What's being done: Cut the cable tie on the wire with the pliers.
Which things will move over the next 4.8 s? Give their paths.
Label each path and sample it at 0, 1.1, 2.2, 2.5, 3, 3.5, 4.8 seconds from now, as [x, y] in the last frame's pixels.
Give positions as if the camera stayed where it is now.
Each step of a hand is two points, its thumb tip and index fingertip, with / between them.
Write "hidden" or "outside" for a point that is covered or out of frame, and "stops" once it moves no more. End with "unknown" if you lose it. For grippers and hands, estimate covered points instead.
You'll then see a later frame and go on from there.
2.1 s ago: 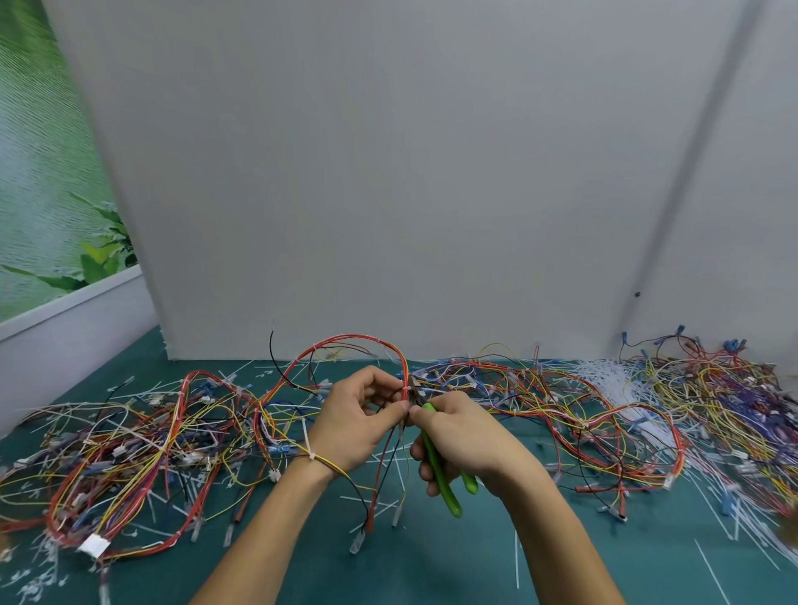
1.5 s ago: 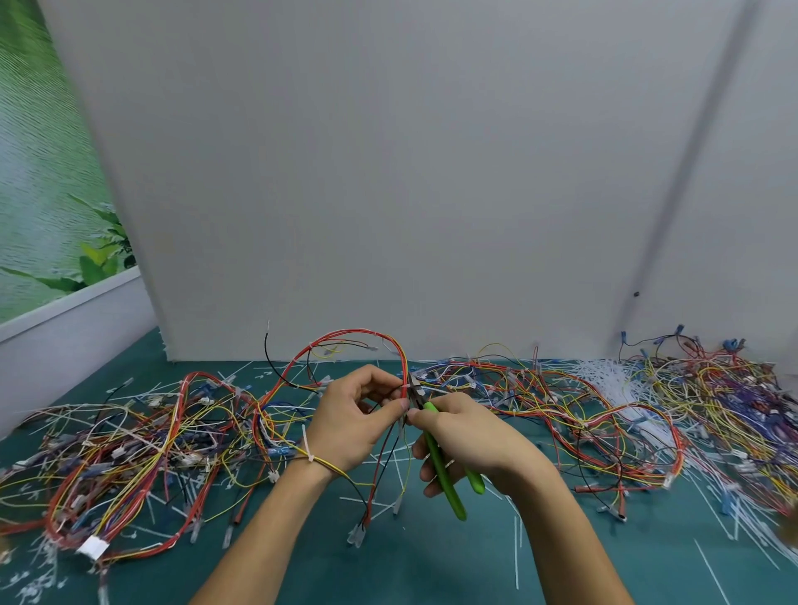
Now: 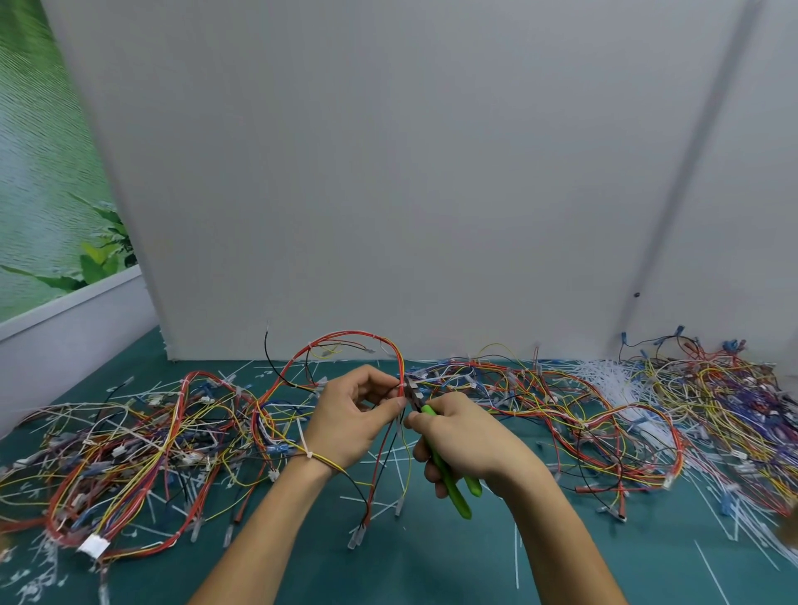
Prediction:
green-handled cutting pliers: [436, 437] [436, 436] [437, 435] [438, 437] [452, 409] [451, 397] [540, 381]
red, yellow and black wire harness: [345, 332] [348, 332] [348, 334] [347, 335] [349, 347] [368, 343] [412, 356]
left hand: [401, 402]/[398, 389] [404, 401]/[401, 389] [403, 402]/[400, 389] [401, 401]/[398, 388] [406, 402]/[401, 390] [419, 421]/[425, 399] [341, 427]/[353, 390]
right hand: [411, 414]/[414, 434] [408, 407]/[411, 430] [404, 407]/[408, 428] [404, 411]/[410, 432] [423, 385]/[422, 404] [419, 390]/[422, 395] [520, 354]/[521, 353]

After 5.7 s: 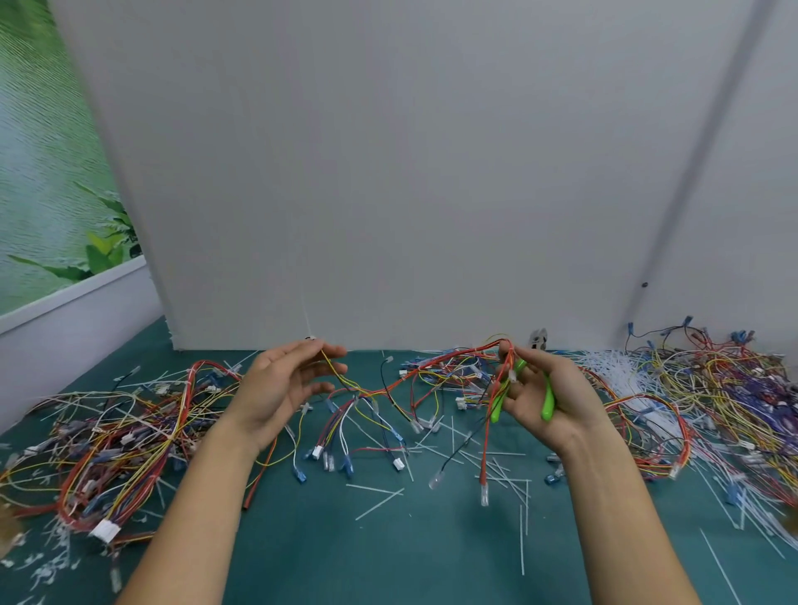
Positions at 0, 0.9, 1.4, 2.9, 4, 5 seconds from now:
green-handled cutting pliers: [531, 372] [504, 401] [452, 377] stops
left hand: [321, 343]/[337, 352] [351, 357]/[354, 379] [410, 391]/[409, 407] [416, 403]/[420, 406] [432, 392]/[429, 406] [423, 391]/[436, 395]
right hand: [503, 350]/[491, 349] [493, 401]/[501, 410] [410, 368]/[421, 363] [425, 384]/[418, 379] [425, 379]/[420, 373] [421, 381]/[417, 369]

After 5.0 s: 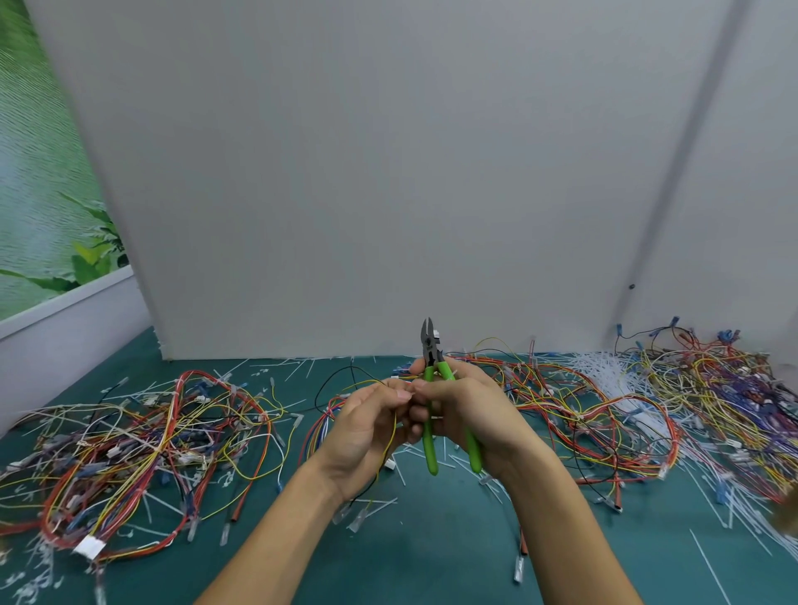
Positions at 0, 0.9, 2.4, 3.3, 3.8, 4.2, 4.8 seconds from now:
green-handled cutting pliers: [441, 383] [461, 368] [469, 376] [469, 381] [474, 384] [466, 419] [458, 435]
left hand: [410, 397]/[423, 401] [409, 379]/[405, 390] [414, 395]/[432, 389] [421, 405]/[436, 375] [408, 402]/[420, 362] [399, 400]/[411, 360] [400, 410]/[418, 366]
right hand: [409, 387]/[405, 376] [432, 365]/[435, 353] [450, 368]/[444, 364] [440, 378]/[440, 373] [447, 381]/[439, 376] [440, 431]/[427, 428] [433, 446]/[421, 446]

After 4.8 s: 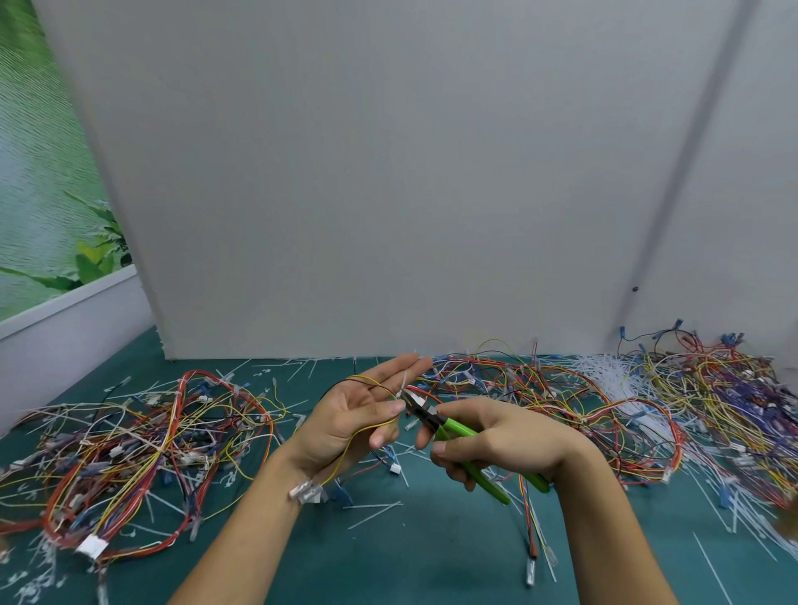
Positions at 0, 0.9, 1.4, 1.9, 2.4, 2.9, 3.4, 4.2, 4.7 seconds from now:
green-handled cutting pliers: [461, 437] [460, 438] [456, 437] [451, 434] [445, 433] [447, 438] [446, 430] [443, 420] [421, 417]
red, yellow and black wire harness: [397, 397] [396, 402] [393, 401] [392, 401] [388, 401] [387, 405] [389, 397] [384, 390] [375, 385]
left hand: [403, 412]/[421, 367] [415, 434]/[438, 386] [413, 429]/[436, 383] [411, 427]/[434, 383] [407, 431]/[432, 386] [401, 439]/[434, 393] [407, 412]/[425, 386] [404, 400]/[421, 375] [395, 397]/[410, 373]
right hand: [437, 448]/[424, 448] [432, 448]/[425, 451] [421, 444]/[420, 452] [414, 441]/[421, 452] [408, 441]/[415, 455] [408, 446]/[424, 463] [412, 432]/[419, 455] [426, 423]/[410, 437] [418, 394]/[400, 429]

